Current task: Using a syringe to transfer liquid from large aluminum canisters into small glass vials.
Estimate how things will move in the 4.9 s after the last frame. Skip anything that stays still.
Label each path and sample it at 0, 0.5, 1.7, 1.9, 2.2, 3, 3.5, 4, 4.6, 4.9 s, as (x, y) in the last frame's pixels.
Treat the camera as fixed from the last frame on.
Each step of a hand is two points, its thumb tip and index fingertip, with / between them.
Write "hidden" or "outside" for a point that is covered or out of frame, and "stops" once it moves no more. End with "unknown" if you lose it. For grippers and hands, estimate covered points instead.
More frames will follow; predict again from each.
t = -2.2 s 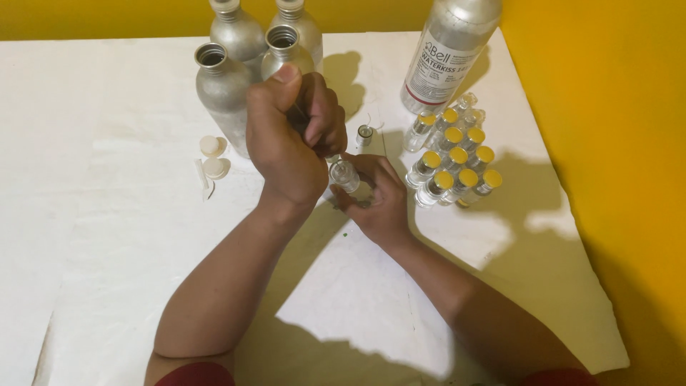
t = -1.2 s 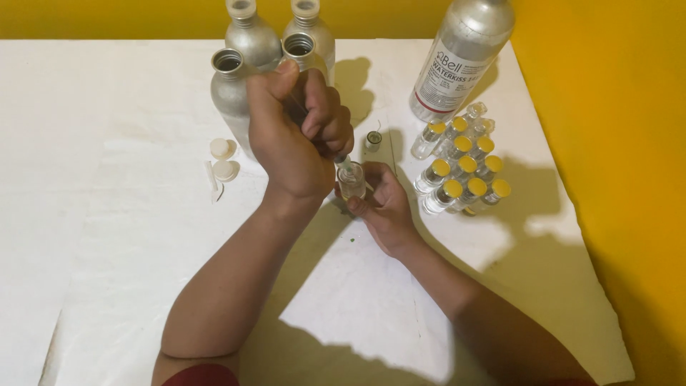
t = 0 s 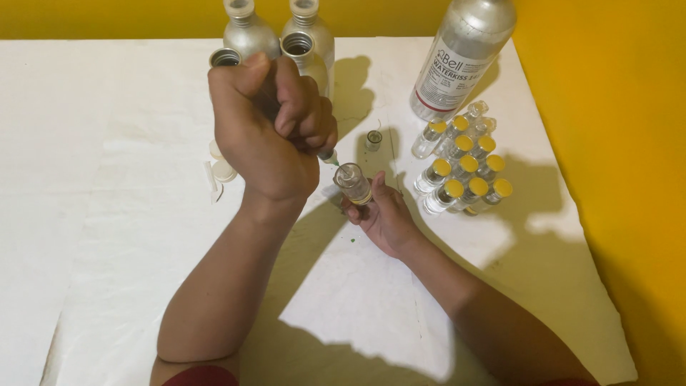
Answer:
clear plastic syringe with needle: (285, 110) (288, 108) (162, 5) outside outside outside hidden hidden hidden hidden
small uncapped glass vial: (354, 184) (354, 185) (356, 180) (360, 175) stops
left hand: (249, 63)/(272, 124) (251, 62)/(272, 124) outside outside outside outside outside outside outside outside
right hand: (383, 174)/(348, 187) (384, 173)/(348, 188) (380, 175)/(346, 177) (385, 168)/(350, 174) (380, 170)/(348, 172) stops

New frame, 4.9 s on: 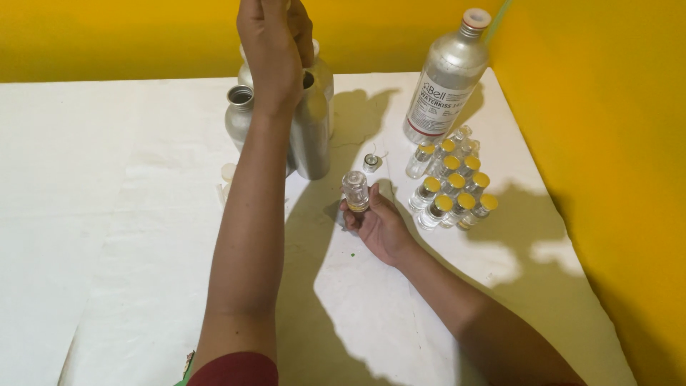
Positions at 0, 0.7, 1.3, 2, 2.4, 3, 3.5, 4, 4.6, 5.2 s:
clear plastic syringe with needle: hidden hidden (294, 26) (275, 90) (260, 145) (283, 147) (273, 147) (260, 144) (268, 146) (289, 146)
small uncapped glass vial: (356, 192) (357, 192) (357, 192) (357, 192) (354, 194) (353, 196) (352, 198) (351, 201) stops
left hand: outside/(290, 16) outside/(287, 28) outside/(304, 24) unknown

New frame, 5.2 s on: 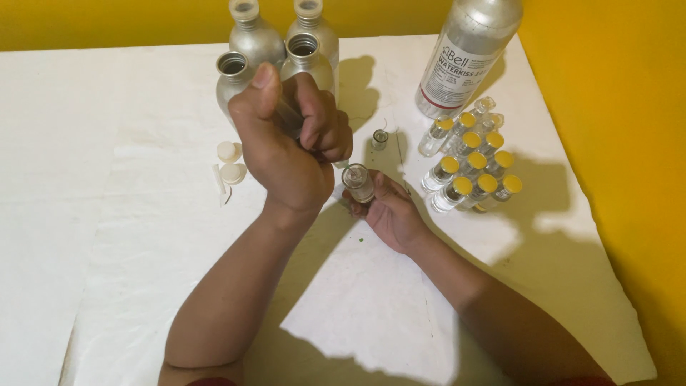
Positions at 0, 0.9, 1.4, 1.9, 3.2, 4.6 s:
clear plastic syringe with needle: (295, 119) (312, 122) (305, 121) stops
left hand: (256, 76)/(295, 135) (281, 78)/(310, 130) (272, 78)/(302, 131) stops

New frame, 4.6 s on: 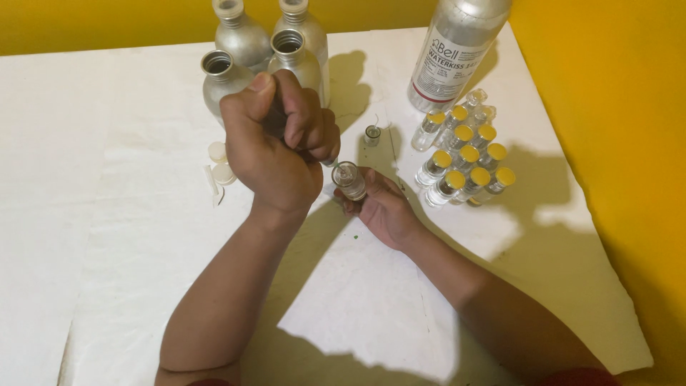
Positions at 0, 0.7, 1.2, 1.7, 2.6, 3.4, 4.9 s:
clear plastic syringe with needle: (284, 120) (275, 113) (101, 64) (135, 26) outside outside outside
small uncapped glass vial: (349, 181) (350, 181) (360, 166) (356, 171) (350, 174) (348, 171) (345, 171)
left hand: (255, 82)/(282, 133) (229, 74)/(274, 116) outside/(68, 27) unknown
right hand: (371, 173)/(343, 173) (373, 172)/(345, 172) (375, 172)/(358, 164) (370, 175)/(362, 164) (366, 183)/(358, 168) (360, 183)/(350, 165) (357, 182)/(347, 165)

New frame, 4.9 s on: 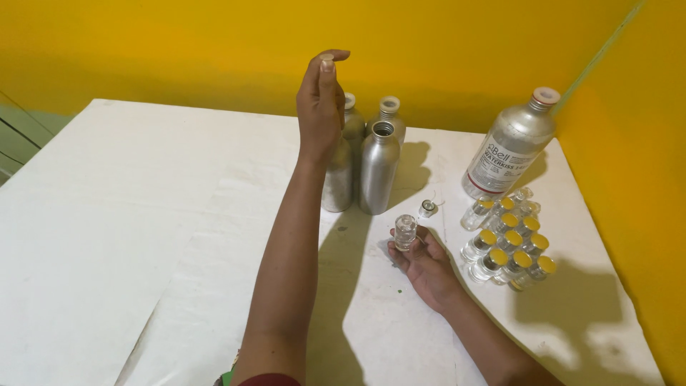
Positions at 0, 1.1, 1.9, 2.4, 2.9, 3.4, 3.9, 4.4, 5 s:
clear plastic syringe with needle: (331, 91) (334, 92) (324, 95) (322, 79) (355, 165) (369, 178) (383, 180) (384, 182) (378, 181)
left hand: (326, 65)/(348, 58) (329, 69)/(353, 57) (308, 69)/(328, 92) (315, 54)/(326, 72) (315, 135)/(358, 182) (344, 146)/(369, 197) (368, 150)/(381, 200) (374, 151)/(385, 200) (365, 149)/(379, 197)

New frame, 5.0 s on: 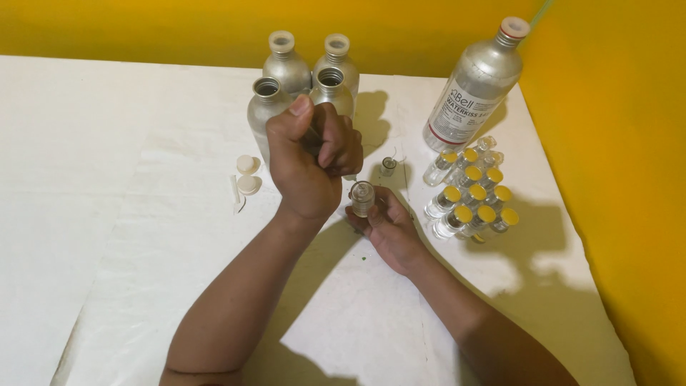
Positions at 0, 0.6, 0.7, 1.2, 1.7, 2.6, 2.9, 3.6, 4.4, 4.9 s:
clear plastic syringe with needle: (318, 139) (306, 138) (305, 138) (311, 141) (310, 140) (312, 142) stops
left hand: (298, 98)/(322, 159) (278, 96)/(308, 162) (277, 97)/(307, 163) (289, 100)/(313, 162) (293, 102)/(313, 164) (297, 105)/(313, 165) (299, 105)/(315, 163) (302, 106)/(315, 163) (306, 105)/(317, 162) (309, 108)/(318, 162)

